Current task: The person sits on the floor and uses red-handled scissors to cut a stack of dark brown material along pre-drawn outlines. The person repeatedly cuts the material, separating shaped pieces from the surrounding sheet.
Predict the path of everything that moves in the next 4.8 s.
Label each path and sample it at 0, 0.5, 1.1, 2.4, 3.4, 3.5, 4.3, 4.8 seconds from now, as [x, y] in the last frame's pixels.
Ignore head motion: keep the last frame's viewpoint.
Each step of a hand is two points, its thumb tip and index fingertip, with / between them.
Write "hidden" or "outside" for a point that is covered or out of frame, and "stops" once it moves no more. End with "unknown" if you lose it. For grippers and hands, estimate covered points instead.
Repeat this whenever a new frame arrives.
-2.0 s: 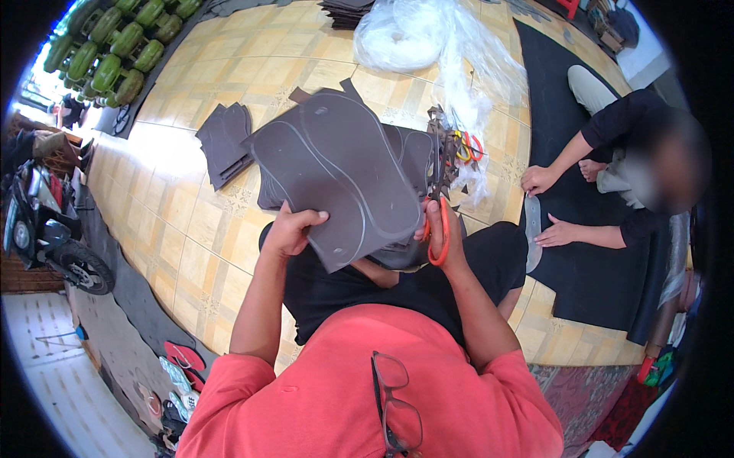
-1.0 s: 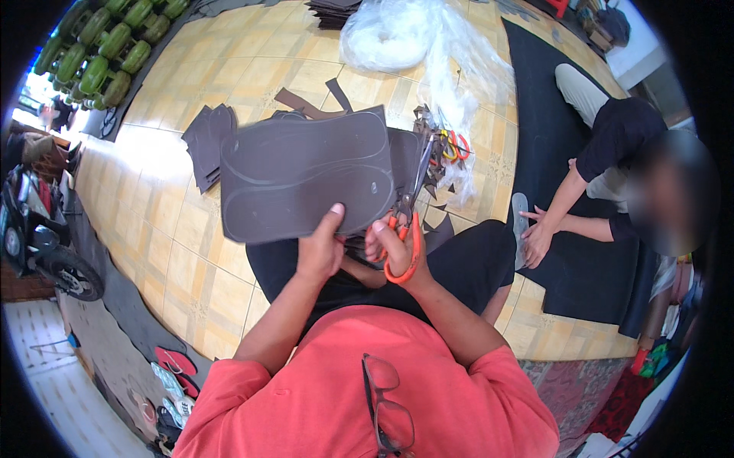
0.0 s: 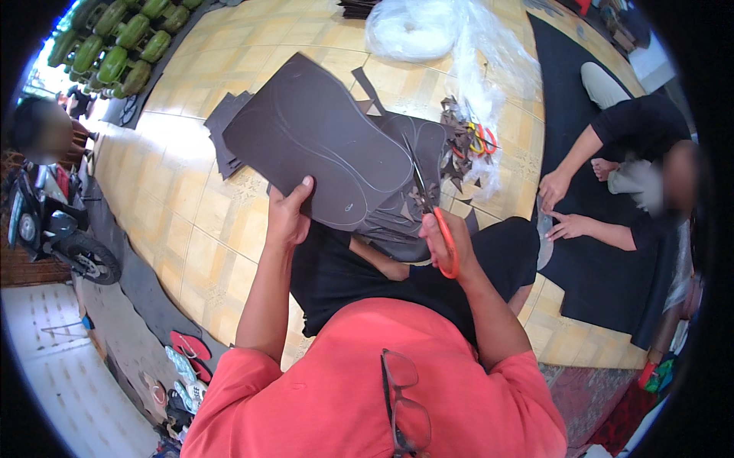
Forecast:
red-handled scissors: [434, 215] [442, 205] [447, 211] [461, 207] [463, 206] [459, 207] [444, 195] [450, 208]
brown sheet with two sole outlines: [318, 143] [354, 193] [350, 210] [288, 179] stops
brown sheet with two sole outlines: hidden hidden [409, 131] [399, 165] [344, 120] [356, 143] [336, 132] [317, 124]
left hand: [311, 179]/[306, 160] [322, 205]/[324, 186] [315, 215]/[325, 194] [389, 201]/[369, 178] [355, 182]/[350, 160] [355, 180]/[351, 158] [355, 182]/[346, 156] [322, 166]/[311, 142]
right hand: [429, 214]/[425, 232] [429, 204]/[432, 209] [437, 212]/[439, 223] [456, 206]/[450, 225] [454, 205]/[449, 221] [451, 206]/[446, 222] [434, 194]/[427, 194] [442, 207]/[437, 224]

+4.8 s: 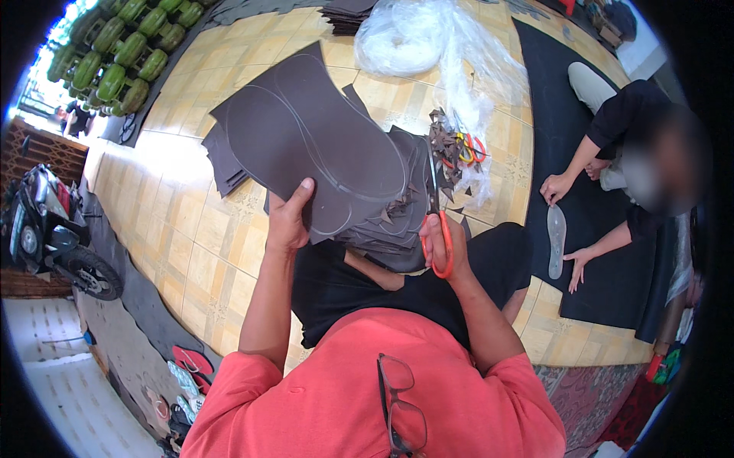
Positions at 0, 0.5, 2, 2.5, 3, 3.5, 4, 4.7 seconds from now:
red-handled scissors: [438, 218] [440, 202] [456, 206] [431, 215] [430, 221] [430, 222] [431, 209] [443, 223]
brown sheet with two sole outlines: [307, 143] [370, 206] [346, 197] [316, 163] [316, 163] [323, 162] [367, 221] [339, 227]
left hand: [313, 183]/[303, 161] [340, 233]/[335, 202] [313, 214]/[329, 202] [326, 195]/[319, 177] [319, 194]/[311, 173] [322, 193]/[316, 171] [331, 236]/[336, 215] [318, 233]/[327, 209]
right hand: [430, 217]/[427, 233] [424, 199]/[433, 201] [430, 211]/[424, 205] [416, 214]/[418, 217] [415, 220]/[421, 230] [425, 219]/[417, 234] [416, 213]/[423, 214] [438, 224]/[441, 243]

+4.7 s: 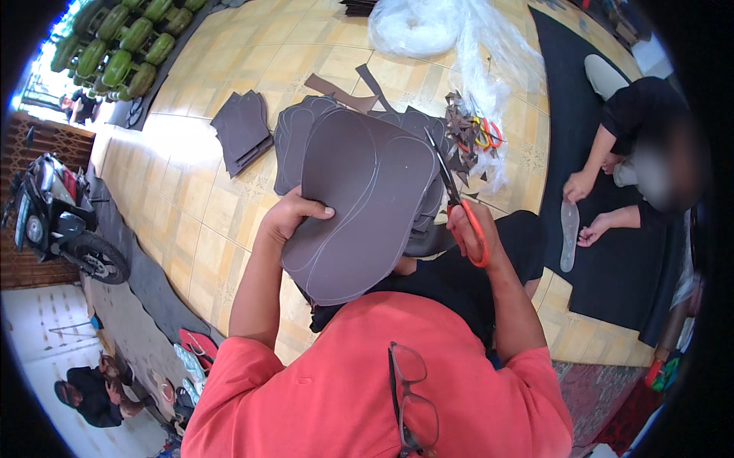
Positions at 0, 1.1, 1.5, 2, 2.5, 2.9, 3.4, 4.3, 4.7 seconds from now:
red-handled scissors: [460, 206] [478, 198] [473, 198] [420, 200] [422, 203] [435, 199] [425, 212] [424, 205] [428, 212]
brown sheet with two sole outlines: [356, 204] [283, 166] stops
brown piece with one sole outline: hidden [378, 143] [325, 103] [327, 134] [326, 134] [353, 145] [344, 176] [382, 208] [372, 206]
left hand: [330, 213]/[340, 188] [388, 186]/[374, 171] [367, 142]/[363, 134] [367, 149]/[358, 134] [364, 156]/[356, 138] [381, 180]/[375, 157] [320, 128]/[324, 124] [381, 157]/[383, 151] [380, 161]/[380, 157]
right hand: [455, 207]/[456, 227] [471, 195]/[464, 216] [461, 200]/[462, 219] [404, 203]/[412, 203] [408, 208]/[420, 219] [421, 204]/[418, 212] [409, 224]/[417, 227] [407, 213]/[420, 201] [413, 218]/[429, 221]

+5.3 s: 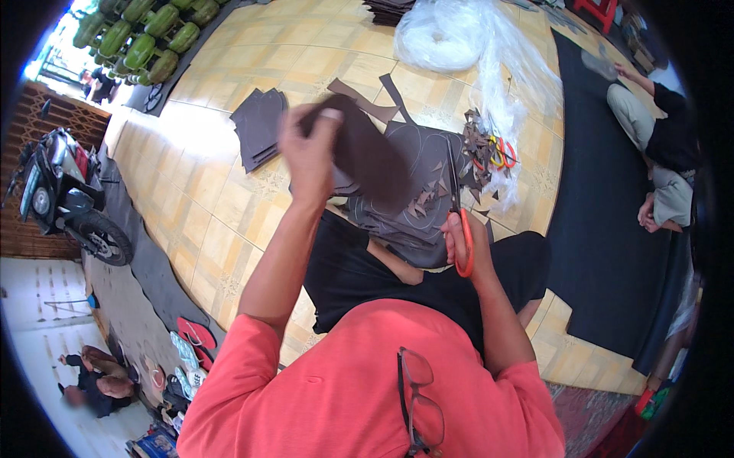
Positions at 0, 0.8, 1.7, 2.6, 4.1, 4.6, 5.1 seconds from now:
red-handled scissors: [460, 218] [435, 214] [439, 217] [435, 235] [448, 276] [447, 214] [445, 215]
brown piece with one sole outline: [358, 152] [366, 165] [348, 138] [356, 134] [397, 178] [395, 204] [396, 229]
left hand: [332, 117]/[320, 112] [408, 183]/[397, 161] [379, 184]/[370, 151] [376, 168]/[354, 129] [378, 159]/[370, 137] [384, 181]/[380, 156] [390, 200]/[392, 173]
right hand: [452, 214]/[446, 231] [420, 214]/[430, 214] [432, 218]/[425, 226] [422, 241]/[432, 234] [422, 239]/[422, 220] [435, 216]/[435, 225] [431, 217]/[442, 218]

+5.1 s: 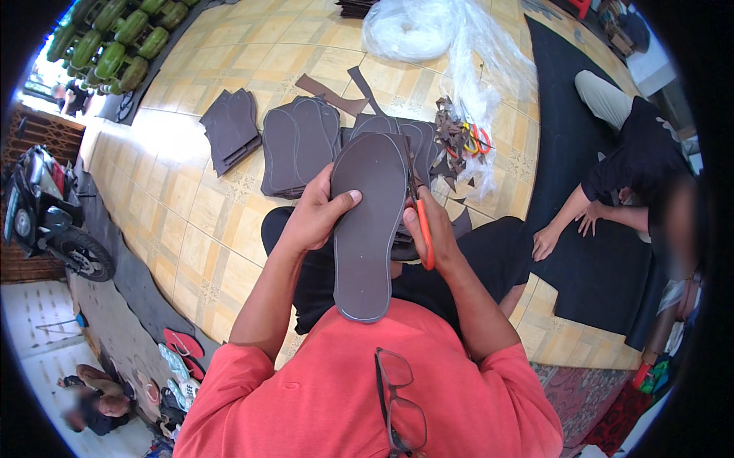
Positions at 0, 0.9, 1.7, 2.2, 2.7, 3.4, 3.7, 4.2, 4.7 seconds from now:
red-handled scissors: [419, 206] [451, 217] [451, 206] [459, 205] [444, 202] [434, 199] [439, 201] [437, 187] [440, 193]
brown piece with one sole outline: [368, 223] [288, 167] [296, 138] stops
brown sheet with two sole outlines: [413, 137] [413, 137] [393, 166] [421, 124] [351, 114] [330, 118] [332, 132] [370, 188] [362, 197]
left hand: [359, 194]/[361, 166] [292, 142]/[287, 129] [365, 182]/[347, 174] [374, 140]/[363, 141] [329, 157]/[321, 137] [317, 162]/[308, 143] [309, 165]/[303, 145] [334, 207]/[331, 182] [329, 212]/[328, 185]
right hand: [403, 209]/[416, 209] [446, 214]/[438, 233] [444, 203]/[438, 223] [452, 201]/[444, 221] [433, 200]/[431, 208] [425, 195]/[421, 206] [433, 196]/[423, 212] [423, 186]/[428, 187] [427, 192]/[433, 200]

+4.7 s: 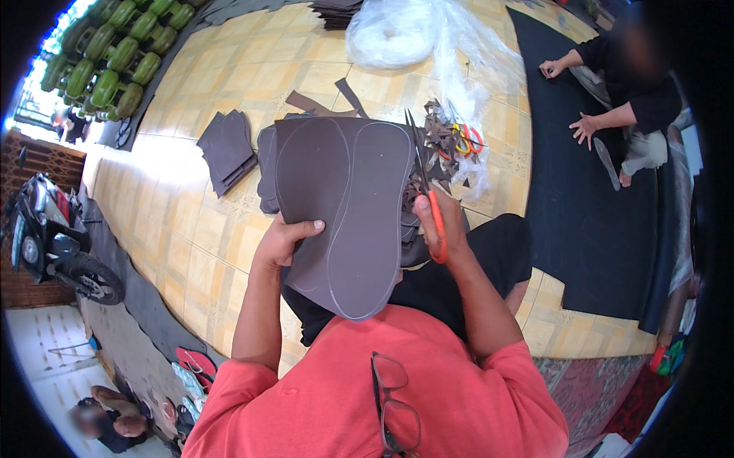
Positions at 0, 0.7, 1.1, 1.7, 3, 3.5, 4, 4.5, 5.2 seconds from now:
red-handled scissors: [430, 199] [452, 198] [425, 209] [415, 209] [424, 200] [434, 218] [455, 217] [452, 208] [458, 203]
brown sheet with two sole outlines: [344, 212] [346, 242] [308, 185] [292, 160] [348, 218] [334, 219] [325, 209] [292, 164] [292, 164]
left hand: [323, 226]/[322, 200] [310, 235]/[320, 219] [358, 219]/[353, 197] [322, 197]/[314, 175] [325, 244]/[332, 219] [304, 239]/[314, 212] [302, 223]/[307, 202] [358, 194]/[346, 188] [372, 202]/[351, 189]
right hand: [416, 199]/[424, 206] [433, 208]/[428, 211] [398, 215]/[400, 219] [397, 213]/[408, 209] [410, 204]/[415, 205] [422, 221]/[434, 232] [447, 217]/[445, 235] [447, 206]/[444, 225] [450, 202]/[446, 220]

